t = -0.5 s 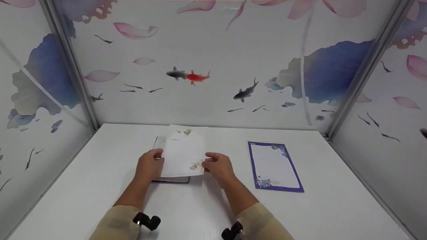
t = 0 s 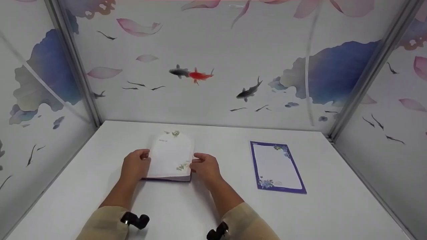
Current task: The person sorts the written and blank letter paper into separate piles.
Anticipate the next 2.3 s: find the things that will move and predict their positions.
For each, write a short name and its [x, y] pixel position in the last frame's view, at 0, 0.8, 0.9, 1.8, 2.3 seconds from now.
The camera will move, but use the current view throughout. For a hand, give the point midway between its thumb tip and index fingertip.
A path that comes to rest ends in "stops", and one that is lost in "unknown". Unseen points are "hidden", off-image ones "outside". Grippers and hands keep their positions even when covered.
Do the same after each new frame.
left hand: [153, 154] [154, 151] [158, 150] [206, 148] [223, 148]
right hand: [195, 160] [201, 157] [205, 156] [250, 150] [263, 150]

